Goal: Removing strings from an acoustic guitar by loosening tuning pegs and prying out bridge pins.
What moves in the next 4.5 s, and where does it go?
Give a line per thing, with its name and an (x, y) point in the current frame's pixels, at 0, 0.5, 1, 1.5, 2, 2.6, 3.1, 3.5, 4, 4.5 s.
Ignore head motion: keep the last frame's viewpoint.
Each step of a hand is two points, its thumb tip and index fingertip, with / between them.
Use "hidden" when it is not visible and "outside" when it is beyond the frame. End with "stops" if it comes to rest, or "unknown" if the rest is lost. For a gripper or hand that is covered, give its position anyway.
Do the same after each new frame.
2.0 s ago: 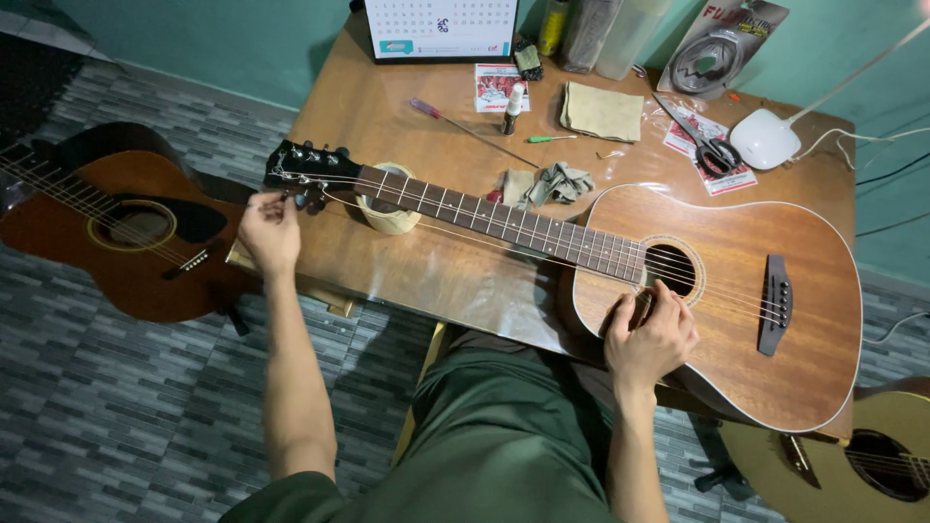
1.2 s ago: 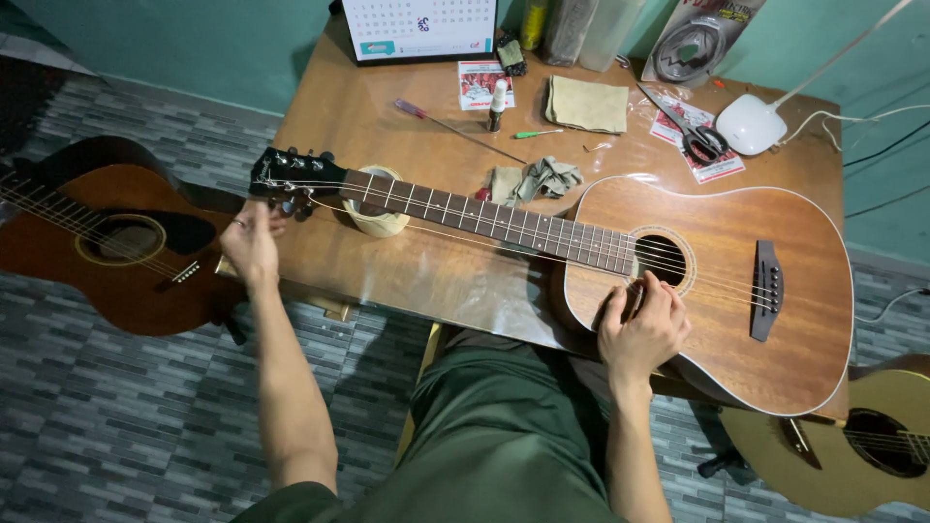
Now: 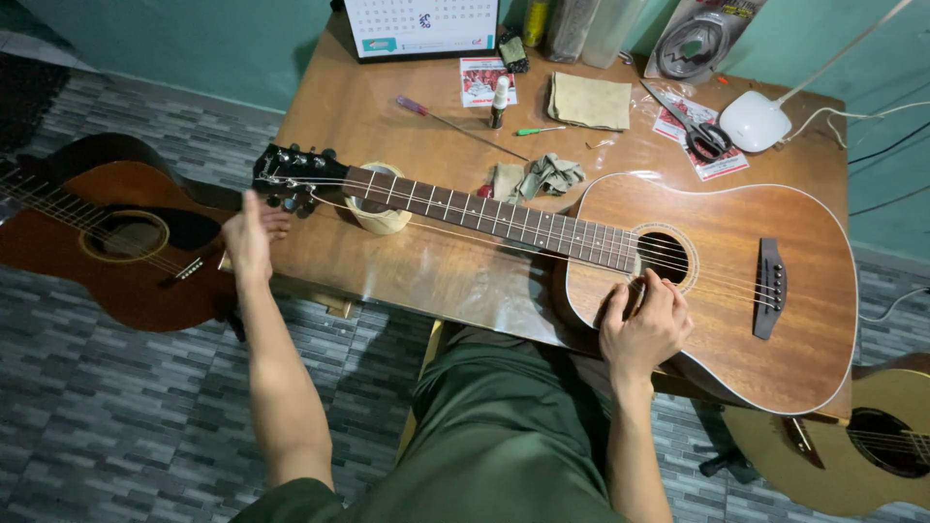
left hand: (244, 194)/(279, 209) (260, 191)/(286, 210) (281, 201)/(270, 205) (282, 201)/(276, 210) (256, 199)/(281, 214) (283, 204)/(268, 205) (270, 198)/(280, 209) (260, 197)/(278, 208) stops
right hand: (621, 288)/(647, 273) (621, 288)/(647, 273) (623, 289)/(647, 274) (630, 292)/(659, 277) (473, 373)/(483, 319) (659, 294)/(679, 282) (667, 293)/(673, 283) (674, 301)/(675, 290) (673, 300)/(673, 291) (639, 293)/(667, 261)

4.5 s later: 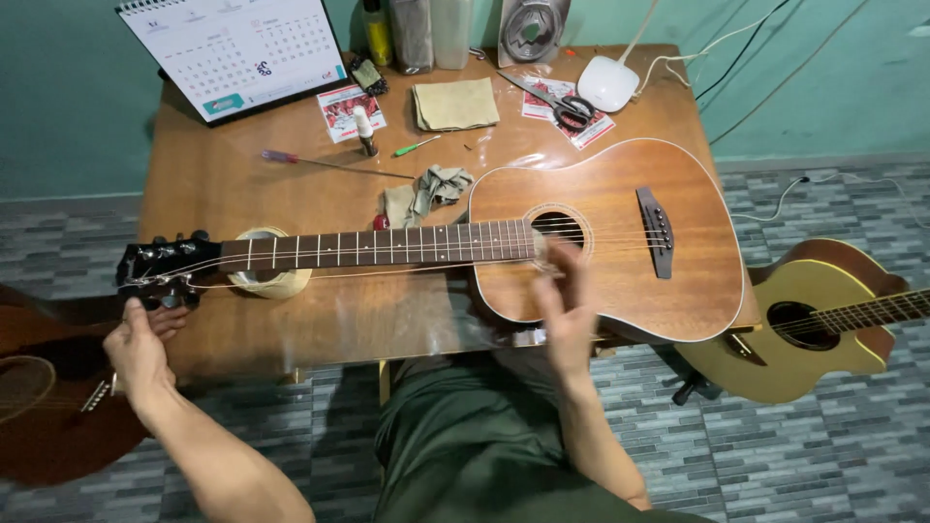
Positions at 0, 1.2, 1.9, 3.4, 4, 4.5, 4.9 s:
left hand: (131, 301)/(169, 310) (146, 293)/(177, 301) (165, 299)/(155, 302) (146, 303)/(157, 306) (144, 303)/(156, 308) (160, 302)/(154, 303) (167, 304)/(155, 307)
right hand: (537, 279)/(552, 242) (543, 273)/(540, 262) (620, 264)/(653, 250) (580, 273)/(572, 253) (575, 273)/(565, 255) (522, 291)/(503, 281) (517, 286)/(500, 283)

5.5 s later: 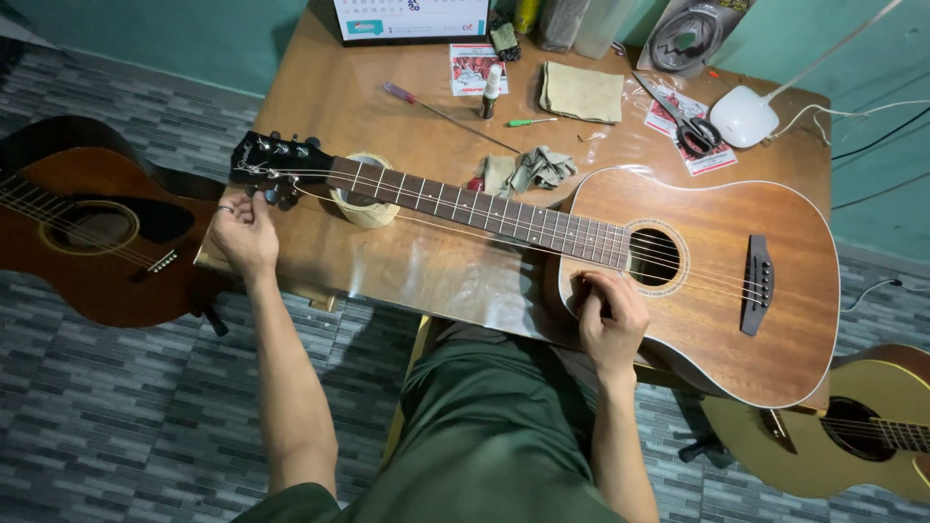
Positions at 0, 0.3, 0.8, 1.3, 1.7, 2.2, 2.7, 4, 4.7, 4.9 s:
left hand: (259, 194)/(254, 199) (260, 195)/(256, 199) (261, 197)/(233, 185) (261, 197)/(246, 193) (255, 195)/(244, 194) (257, 194)/(250, 195) (258, 194)/(252, 196) (250, 196)/(245, 195) (257, 198)/(255, 198) (256, 199)/(252, 200)
right hand: (596, 281)/(581, 278) (596, 282)/(583, 278) (600, 284)/(585, 278) (600, 282)/(586, 277) (637, 283)/(652, 265) (637, 282)/(701, 272) (656, 290)/(737, 301) (766, 327)/(826, 335) (566, 283)/(559, 277) (580, 279)/(577, 273)

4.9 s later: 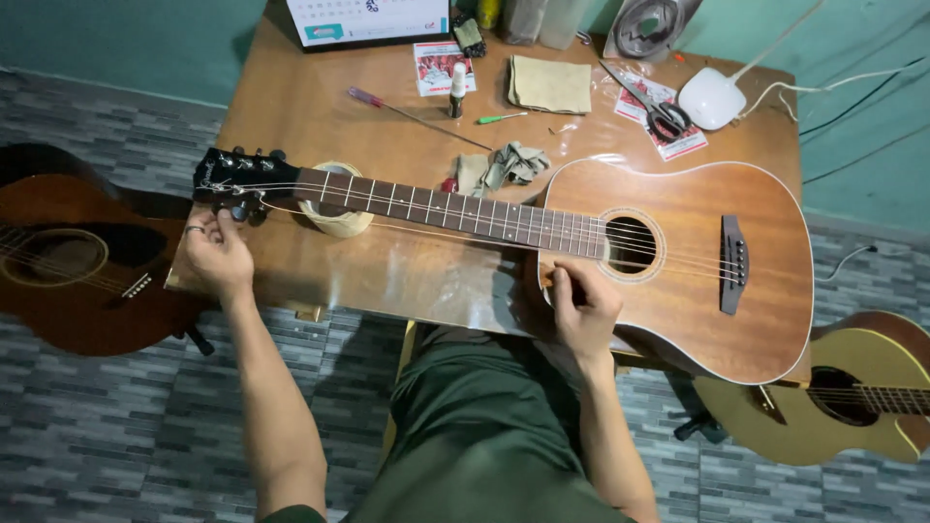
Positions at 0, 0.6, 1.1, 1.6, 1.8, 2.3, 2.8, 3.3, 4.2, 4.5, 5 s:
right hand: (557, 269)/(553, 263) (549, 267)/(544, 262) (588, 295)/(568, 325) (624, 261)/(611, 292) (614, 263)/(611, 298) (680, 261)/(659, 295) (676, 260)/(657, 288) (615, 273)/(607, 289) (663, 270)/(670, 249) (665, 270)/(741, 259) (616, 277)/(612, 268)

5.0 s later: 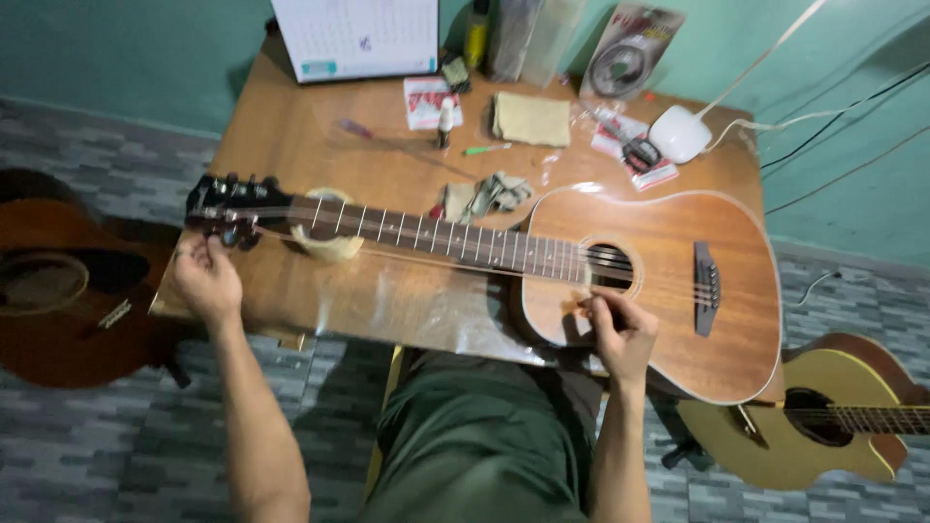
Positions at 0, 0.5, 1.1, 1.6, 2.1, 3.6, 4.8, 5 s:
right hand: (596, 300)/(591, 291) (598, 300)/(598, 286) (622, 284)/(623, 280) stops

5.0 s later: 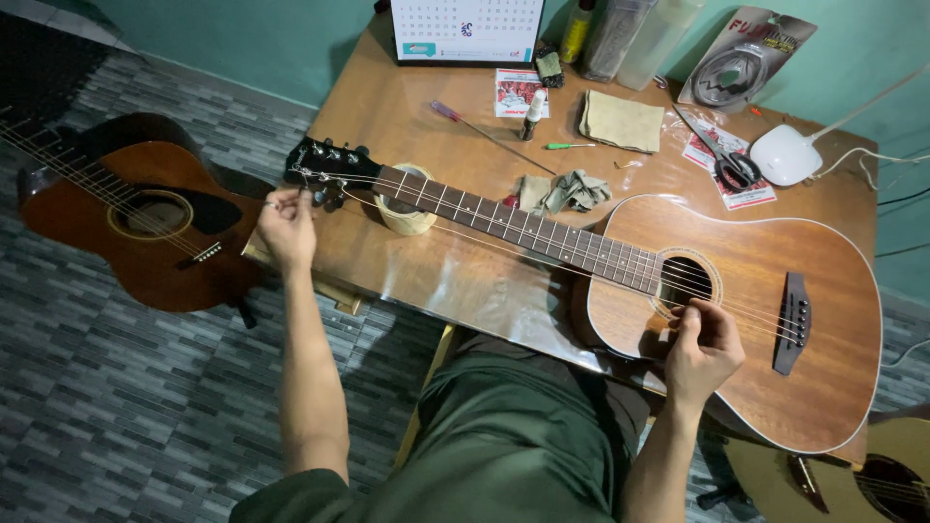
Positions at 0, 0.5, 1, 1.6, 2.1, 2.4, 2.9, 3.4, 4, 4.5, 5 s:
left hand: (307, 194)/(300, 195) (282, 181)/(309, 203) (291, 186)/(311, 197) (300, 182)/(310, 198) (301, 187)/(304, 197) (302, 190)/(303, 195) (300, 191)/(306, 200) (311, 193)/(300, 193) (295, 182)/(296, 190) (306, 188)/(302, 193) (310, 198)/(291, 188)

